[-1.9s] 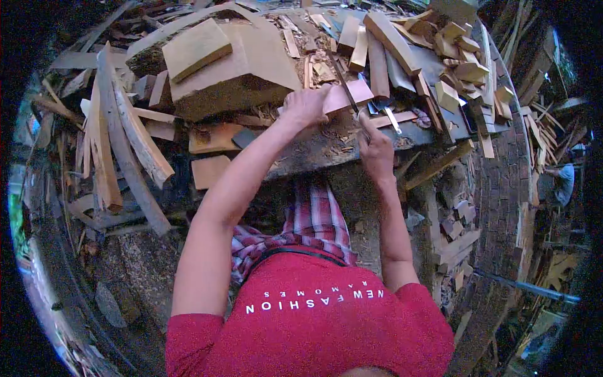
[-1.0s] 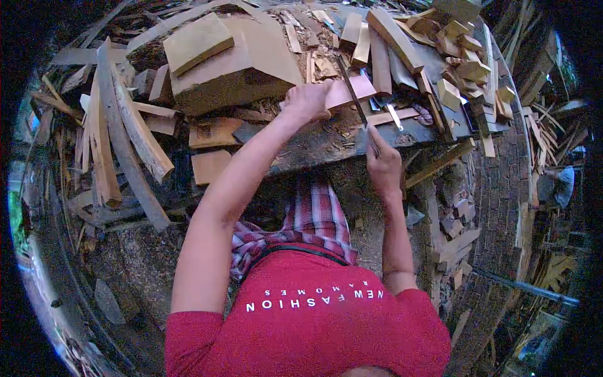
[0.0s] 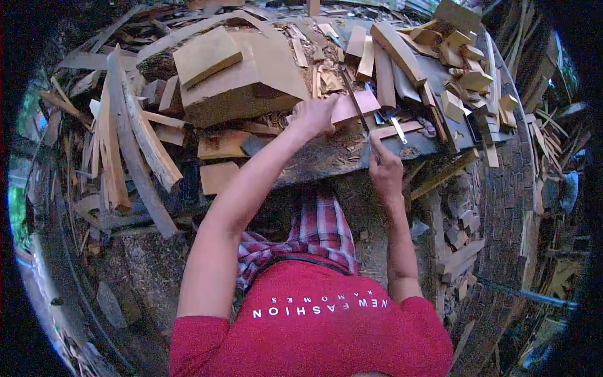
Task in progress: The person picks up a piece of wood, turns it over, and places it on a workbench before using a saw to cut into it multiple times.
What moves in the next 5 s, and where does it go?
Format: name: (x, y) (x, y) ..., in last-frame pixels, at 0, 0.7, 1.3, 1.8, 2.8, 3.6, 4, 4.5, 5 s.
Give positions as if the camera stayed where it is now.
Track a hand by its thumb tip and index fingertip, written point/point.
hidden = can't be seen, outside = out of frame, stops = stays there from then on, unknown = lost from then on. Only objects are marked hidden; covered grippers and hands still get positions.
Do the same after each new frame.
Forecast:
hand saw with dark blade: (360, 113) (354, 103) (360, 115) (359, 114) (360, 115) (355, 102) (361, 114) (364, 121) (365, 121)
right hand: (371, 152)/(373, 135) (370, 146)/(371, 129) (373, 158)/(375, 140) (371, 152)/(374, 134) (374, 156)/(376, 139) (370, 141)/(370, 123) (373, 152)/(376, 132) (378, 163)/(380, 144) (378, 163)/(379, 147)

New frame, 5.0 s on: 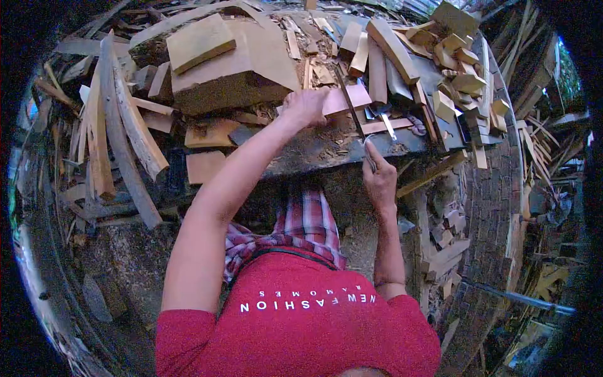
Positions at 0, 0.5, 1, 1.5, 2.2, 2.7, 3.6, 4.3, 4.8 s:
hand saw with dark blade: (355, 115) (354, 116) (354, 117) (354, 117) (348, 100) (350, 103) (356, 119) (348, 100) (349, 101)
left hand: (322, 122)/(325, 92) (322, 121)/(324, 91) (322, 120)/(325, 91) (321, 122)/(323, 92) (323, 121)/(324, 91) (322, 117)/(325, 93) (321, 108)/(321, 97) (321, 119)/(323, 92) (321, 121)/(323, 92)
right hand: (367, 157)/(369, 141) (366, 162)/(368, 145) (364, 158)/(367, 138) (365, 160)/(368, 141) (360, 138)/(362, 121) (361, 142)/(364, 125) (367, 161)/(369, 143) (362, 141)/(363, 125) (361, 139)/(362, 124)

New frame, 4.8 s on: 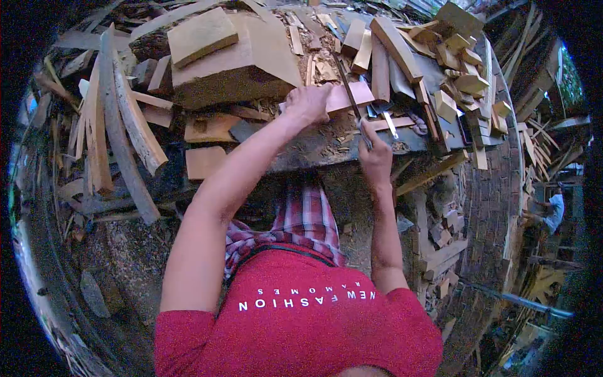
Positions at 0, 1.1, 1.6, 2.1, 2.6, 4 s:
hand saw with dark blade: (352, 98) (350, 94) (351, 94) (351, 94) (352, 94) (379, 126)
right hand: (363, 137)/(365, 121) (361, 134)/(364, 118) (362, 131)/(364, 114) (360, 131)/(362, 112) (361, 131)/(365, 116) (377, 174)/(386, 157)

